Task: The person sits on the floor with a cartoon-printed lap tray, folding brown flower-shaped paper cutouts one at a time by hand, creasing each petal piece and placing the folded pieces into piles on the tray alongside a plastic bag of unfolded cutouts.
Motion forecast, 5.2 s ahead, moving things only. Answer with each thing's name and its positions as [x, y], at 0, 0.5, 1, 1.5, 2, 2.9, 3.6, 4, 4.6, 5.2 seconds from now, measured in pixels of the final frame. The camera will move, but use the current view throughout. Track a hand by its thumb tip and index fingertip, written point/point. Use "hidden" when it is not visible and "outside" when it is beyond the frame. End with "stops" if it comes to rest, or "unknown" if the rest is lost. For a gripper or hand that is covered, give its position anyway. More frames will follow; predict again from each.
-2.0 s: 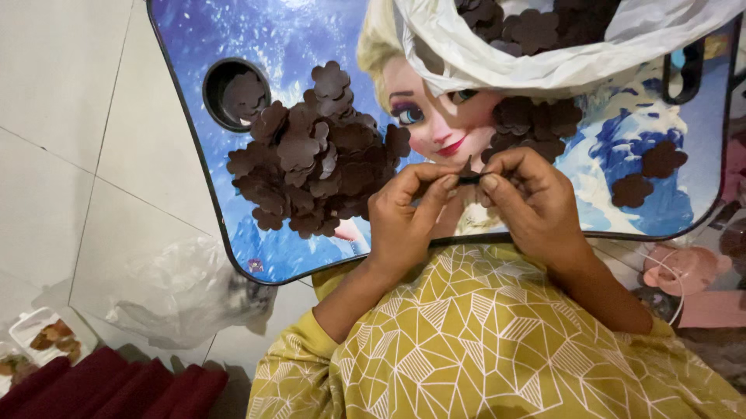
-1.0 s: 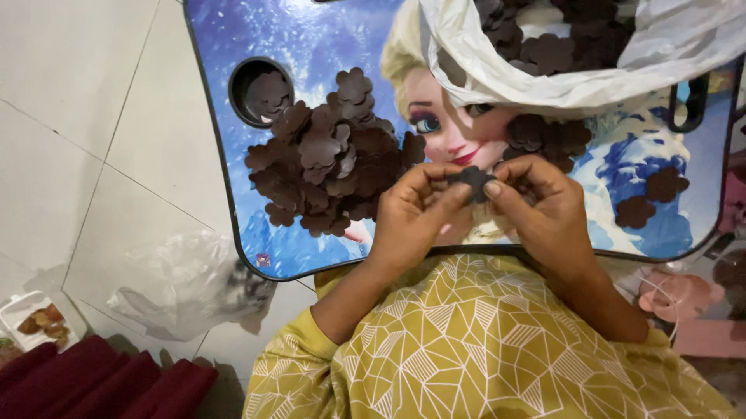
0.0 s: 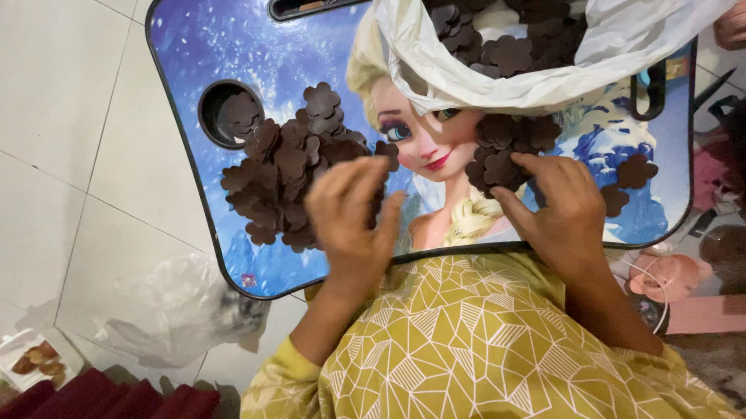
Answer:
brown flower cutout: [505, 173] [468, 192] [462, 196] [472, 199] [470, 198] [469, 201] [472, 192] [526, 155] [454, 199] [295, 176]
left hand: [396, 195]/[376, 165] [466, 196]/[468, 176] [457, 202]/[461, 185] [464, 208]/[455, 189] [461, 210]/[460, 198] [456, 214]/[455, 203] [463, 208]/[458, 195] [389, 173]/[385, 175] [435, 208]/[435, 197] [302, 186]/[299, 165]
right hand: [500, 192]/[519, 161] [495, 204]/[489, 195] [489, 213]/[484, 204] [485, 205]/[489, 201] [477, 203]/[485, 199] [482, 217]/[482, 206] [480, 207]/[477, 203] [551, 167]/[550, 166] [477, 201]/[473, 196] [485, 204]/[494, 176]

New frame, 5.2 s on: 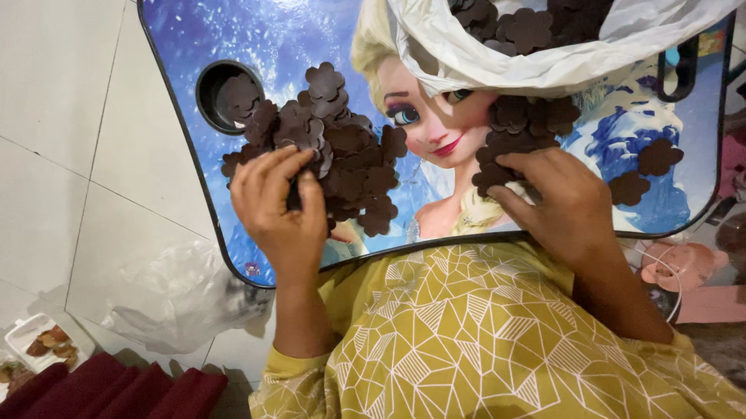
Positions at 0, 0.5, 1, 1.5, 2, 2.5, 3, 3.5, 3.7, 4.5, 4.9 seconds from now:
brown flower cutout: [499, 177] [477, 190] [471, 173] [471, 176] [469, 173] [476, 181] [471, 182] [475, 191] [475, 187] [470, 196] [348, 163]
left hand: [305, 173]/[302, 151] [465, 201]/[460, 176] [461, 199]/[460, 182] [461, 199]/[460, 182] [462, 202]/[460, 188] [465, 203]/[464, 188] [459, 199]/[455, 186] [462, 200]/[462, 194] [463, 201]/[462, 190] [445, 182]/[464, 175] [347, 165]/[342, 146]
right hand: [495, 191]/[504, 162] [495, 194]/[500, 183] [481, 191]/[484, 175] [483, 190]/[485, 176] [480, 189]/[484, 177] [478, 194]/[486, 188] [476, 194]/[479, 186] [489, 194]/[485, 192] [487, 197]/[489, 195] [504, 197]/[500, 197] [552, 149]/[550, 143]

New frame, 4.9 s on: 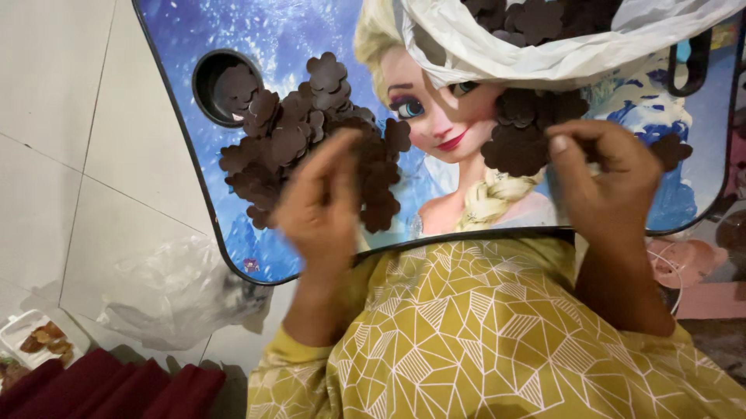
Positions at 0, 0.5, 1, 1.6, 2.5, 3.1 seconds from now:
brown flower cutout: [525, 156] [525, 155] [475, 194] [469, 199] [467, 201] [476, 175]
left hand: [348, 160]/[344, 140] [313, 164]/[284, 141] [481, 194]/[480, 172] [470, 199]/[475, 177] [470, 202]/[477, 180] [471, 197]/[467, 185]
right hand: [556, 145]/[554, 139] [518, 170]/[528, 140] [509, 188]/[498, 177] [492, 204]/[491, 194] [491, 204]/[490, 196] [487, 190]/[491, 180]

